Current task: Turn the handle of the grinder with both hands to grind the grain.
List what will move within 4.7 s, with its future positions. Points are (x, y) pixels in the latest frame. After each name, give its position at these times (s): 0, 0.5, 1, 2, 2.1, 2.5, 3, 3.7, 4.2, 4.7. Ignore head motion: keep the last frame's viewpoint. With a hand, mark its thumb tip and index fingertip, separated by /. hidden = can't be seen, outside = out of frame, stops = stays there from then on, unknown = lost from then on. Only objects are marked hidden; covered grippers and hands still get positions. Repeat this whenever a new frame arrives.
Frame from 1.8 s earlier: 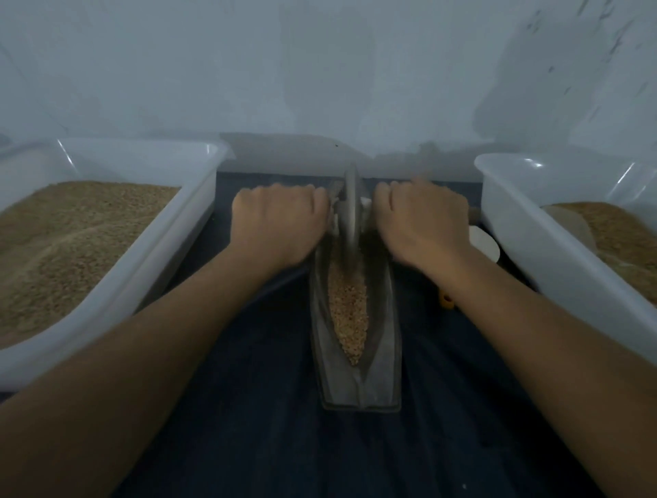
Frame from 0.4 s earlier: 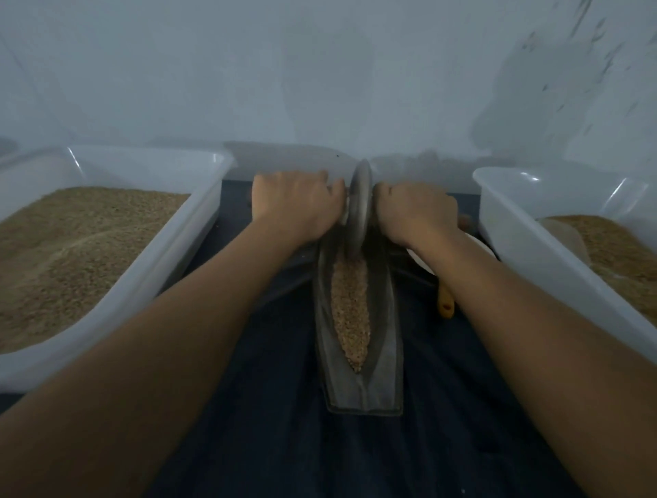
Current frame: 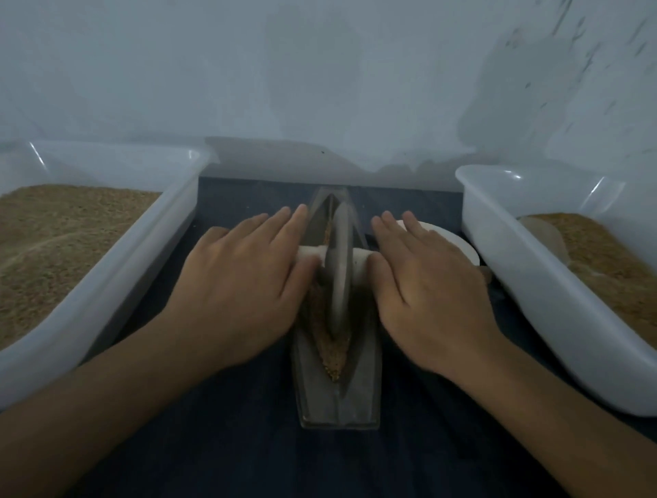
metal grinding wheel with white-wrapped handles: (340, 266) (335, 217) (339, 218) (328, 210) (325, 228) (337, 244) (337, 258) (337, 226) (341, 220) (336, 268)
left hand: (306, 247)/(295, 209) (306, 202)/(293, 208) (311, 197)/(299, 200) (299, 196)/(290, 207) (295, 213)/(289, 201) (312, 213)/(299, 183) (304, 239)/(285, 191) (312, 204)/(289, 178) (322, 188)/(300, 180) (303, 255)/(284, 208)
right hand: (377, 248)/(378, 221) (365, 192)/(371, 222) (367, 193)/(370, 221) (351, 176)/(365, 204) (351, 199)/(361, 222) (359, 204)/(365, 231) (365, 227)/(358, 218) (362, 200)/(359, 214) (364, 193)/(357, 216) (367, 244)/(369, 224)

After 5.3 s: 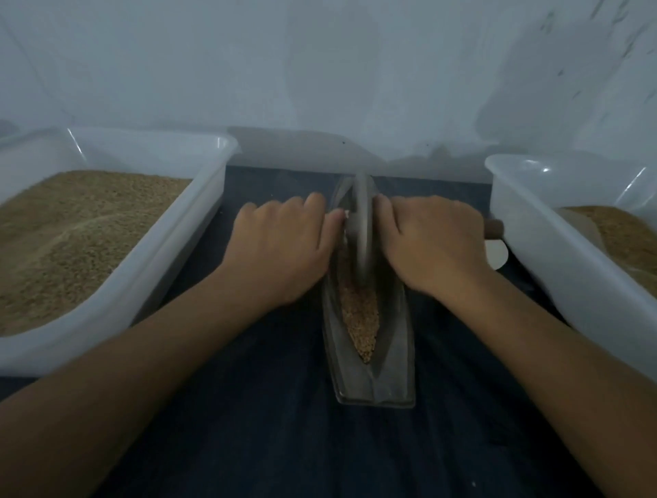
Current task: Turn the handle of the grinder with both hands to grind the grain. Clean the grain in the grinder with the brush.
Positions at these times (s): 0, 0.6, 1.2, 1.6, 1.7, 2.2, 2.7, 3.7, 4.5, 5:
metal grinding wheel with white-wrapped handles: (361, 227) (362, 195) (364, 203) (371, 241) (365, 240) (353, 212) (369, 208) (362, 224) (365, 227) (361, 222)
left hand: (336, 213)/(317, 220) (319, 176)/(303, 188) (321, 175)/(310, 190) (316, 219)/(297, 237) (306, 224)/(296, 237) (311, 205)/(302, 212) (330, 177)/(315, 193) (321, 201)/(308, 217) (316, 210)/(301, 227) (319, 192)/(295, 235)
right hand: (383, 196)/(389, 232) (401, 169)/(417, 206) (404, 172)/(418, 203) (423, 217)/(438, 251) (420, 218)/(434, 246) (405, 182)/(422, 221) (412, 191)/(424, 203) (414, 192)/(429, 228) (419, 200)/(433, 243) (487, 209)/(493, 222)

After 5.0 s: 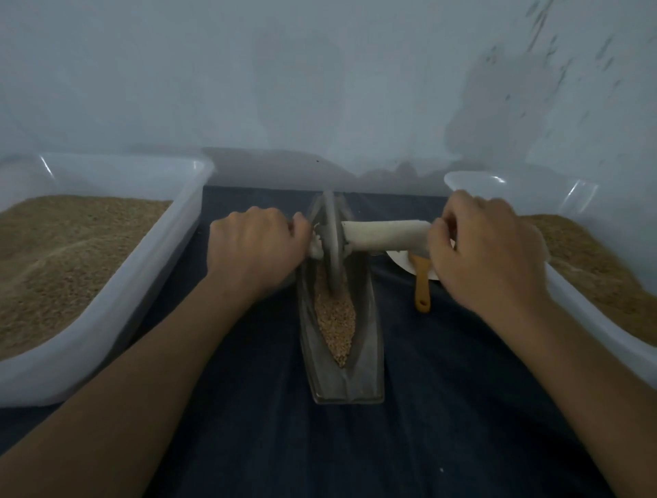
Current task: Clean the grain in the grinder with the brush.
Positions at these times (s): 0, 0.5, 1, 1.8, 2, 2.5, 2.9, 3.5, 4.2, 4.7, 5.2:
metal grinding wheel with white-wrapped handles: (334, 238) (318, 209) (297, 198) (290, 195) (289, 199) (288, 199) (292, 200) (288, 199) (296, 202) stops
brush with orange handle: (422, 270) (413, 265) (399, 192) (374, 205) (354, 208) (350, 215) (384, 213) (373, 240) (376, 266) (368, 262) (369, 255)
left hand: (293, 212)/(273, 252) (270, 202)/(267, 242) (257, 202)/(264, 235) (258, 206)/(272, 231) (258, 206)/(276, 234) (258, 207)/(275, 236) (264, 207)/(279, 236) (261, 207)/(277, 237) (263, 211)/(277, 241) (265, 210)/(278, 241) (263, 211)/(275, 245)
right hand: (442, 223)/(449, 234) (417, 287)/(397, 279) (411, 168)/(415, 174) (388, 179)/(392, 193) (367, 194)/(370, 203) (363, 195)/(366, 204) (410, 163)/(420, 187) (395, 182)/(415, 210) (394, 193)/(416, 230) (383, 208)/(397, 235) (390, 209)/(396, 232)

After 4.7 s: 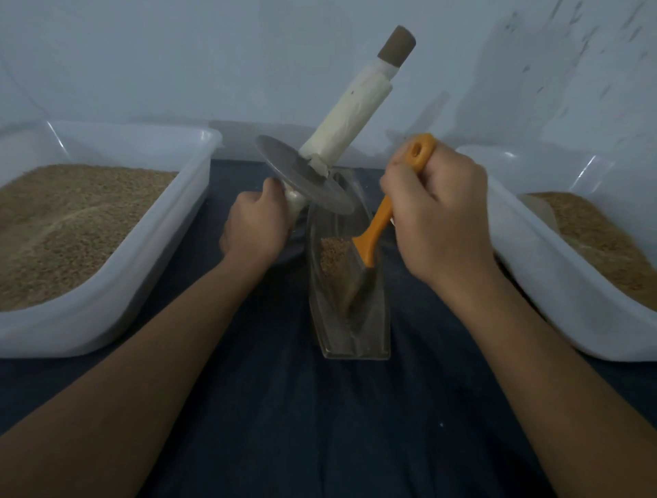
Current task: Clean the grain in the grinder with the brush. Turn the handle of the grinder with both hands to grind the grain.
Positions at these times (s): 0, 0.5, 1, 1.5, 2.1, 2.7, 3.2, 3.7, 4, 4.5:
metal grinding wheel with white-wrapped handles: (306, 175) (306, 177) (303, 176) (301, 176) (296, 175) (299, 178) (315, 193) (330, 198) (339, 207) (341, 215)
brush with orange handle: (378, 226) (379, 221) (387, 207) (379, 203) (389, 213) (454, 171) (412, 236) (411, 253) stops
left hand: (274, 178)/(286, 211) (272, 179)/(283, 215) (270, 176)/(284, 213) (268, 178)/(284, 213) (263, 177)/(277, 210) (259, 177)/(263, 221) (274, 183)/(268, 231) (287, 177)/(276, 223) (297, 179)/(277, 221) (297, 201)/(288, 205)
right hand: (394, 173)/(407, 201) (400, 175)/(406, 199) (414, 162)/(413, 182) (401, 170)/(400, 187) (415, 172)/(415, 192) (462, 156)/(456, 160) (422, 264)/(398, 240) (412, 134)/(411, 153) (367, 170)/(395, 198) (383, 184)/(404, 221)

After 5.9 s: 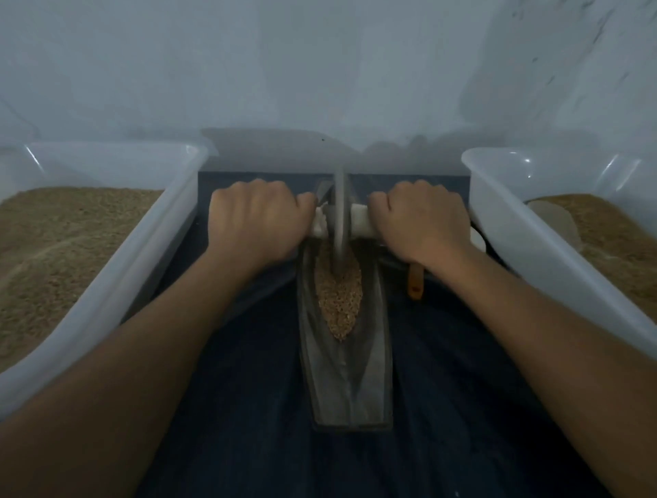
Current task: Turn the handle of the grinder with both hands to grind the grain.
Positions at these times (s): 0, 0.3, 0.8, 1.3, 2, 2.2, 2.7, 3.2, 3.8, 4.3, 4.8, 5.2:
metal grinding wheel with white-wrapped handles: (340, 221) (331, 227) (342, 241) (337, 249) (338, 208) (338, 247) (338, 207) (346, 272) (332, 228) (345, 218) (341, 259) (339, 218)
left hand: (295, 197)/(275, 214) (285, 212)/(273, 223) (292, 218)/(276, 236) (286, 237)/(273, 252) (291, 198)/(283, 208) (283, 230)/(270, 251) (294, 190)/(280, 197) (283, 255)/(269, 278) (286, 220)/(275, 232) (302, 193)/(288, 213) (287, 241)/(269, 267) (296, 197)/(286, 213)
right hand: (380, 187)/(398, 221) (374, 186)/(399, 224) (388, 204)/(407, 243) (393, 221)/(411, 262) (380, 178)/(395, 213) (394, 219)/(405, 256) (380, 186)/(396, 205) (395, 254)/(407, 276) (378, 197)/(398, 232) (386, 187)/(400, 224) (394, 236)/(405, 266) (388, 182)/(397, 218)

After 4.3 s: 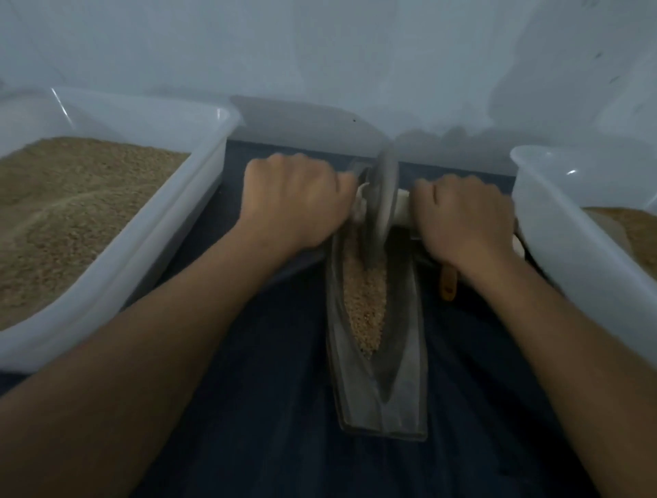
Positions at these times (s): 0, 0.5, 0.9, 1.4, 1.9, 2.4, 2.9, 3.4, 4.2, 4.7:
metal grinding wheel with white-wrapped handles: (381, 204) (377, 247) (374, 204) (376, 257) (378, 185) (385, 248) (372, 221) (373, 196) (369, 201) (379, 251)
left hand: (340, 171)/(319, 192) (322, 222)/(298, 247) (331, 175)/(318, 192) (316, 227)/(295, 258) (335, 159)/(321, 175) (331, 209)/(323, 218) (322, 203)/(309, 206) (329, 176)/(311, 193) (327, 182)/(311, 196) (319, 234)/(305, 198)
right hand: (430, 175)/(438, 218) (440, 229)/(447, 264) (434, 170)/(437, 211) (439, 239)/(444, 267) (426, 167)/(436, 202) (440, 245)/(447, 268) (431, 196)/(433, 242) (423, 162)/(428, 206) (415, 163)/(425, 205) (437, 229)/(427, 246)

